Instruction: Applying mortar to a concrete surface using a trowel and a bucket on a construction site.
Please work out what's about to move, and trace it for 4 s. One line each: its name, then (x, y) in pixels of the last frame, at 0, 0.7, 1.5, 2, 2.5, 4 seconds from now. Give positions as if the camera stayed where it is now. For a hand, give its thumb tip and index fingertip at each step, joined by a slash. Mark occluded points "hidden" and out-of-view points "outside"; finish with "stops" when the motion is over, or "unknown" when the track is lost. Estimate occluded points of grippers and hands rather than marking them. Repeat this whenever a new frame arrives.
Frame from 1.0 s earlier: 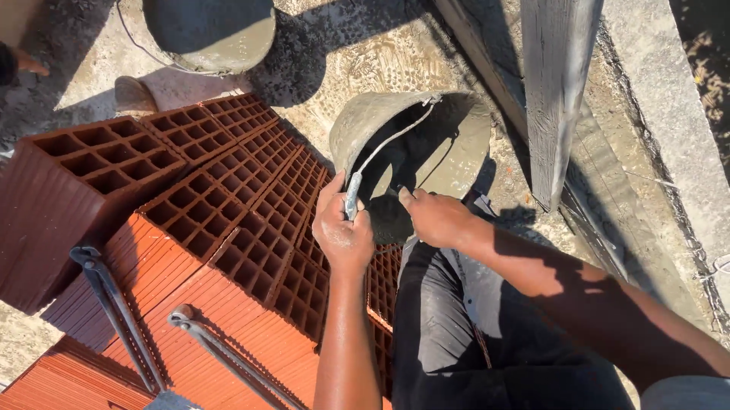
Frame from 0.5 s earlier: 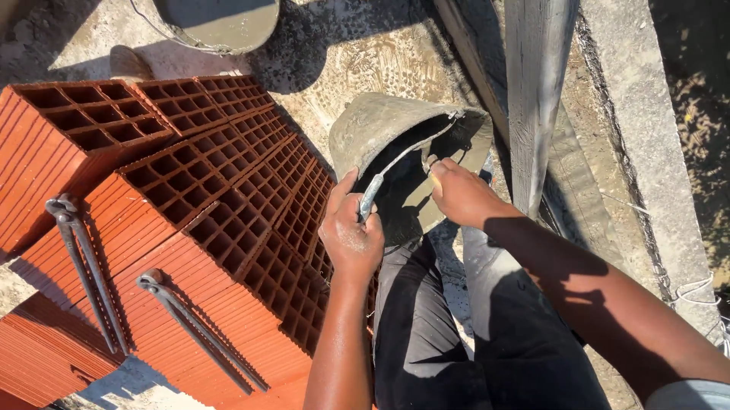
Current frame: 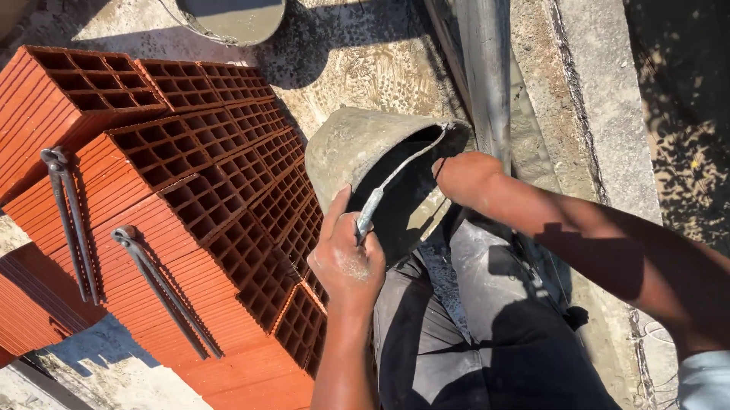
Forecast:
mortar-coated bucket with handle: (386, 182) (413, 228) (346, 188) (382, 151) (426, 247) (447, 322)
wooden-handled trowel: (433, 188) (451, 244) (487, 42) (577, 97) (478, 213) (707, 161)
left hand: (362, 234)/(369, 233) (326, 288)/(318, 255) (322, 204)/(311, 190) (334, 204)/(329, 187) (394, 296)/(396, 295) (439, 385)/(435, 387)
right hand: (450, 177)/(456, 178) (525, 281)/(504, 244) (483, 83)/(490, 74) (551, 158)/(549, 161) (512, 225)/(507, 227) (613, 183)/(626, 177)

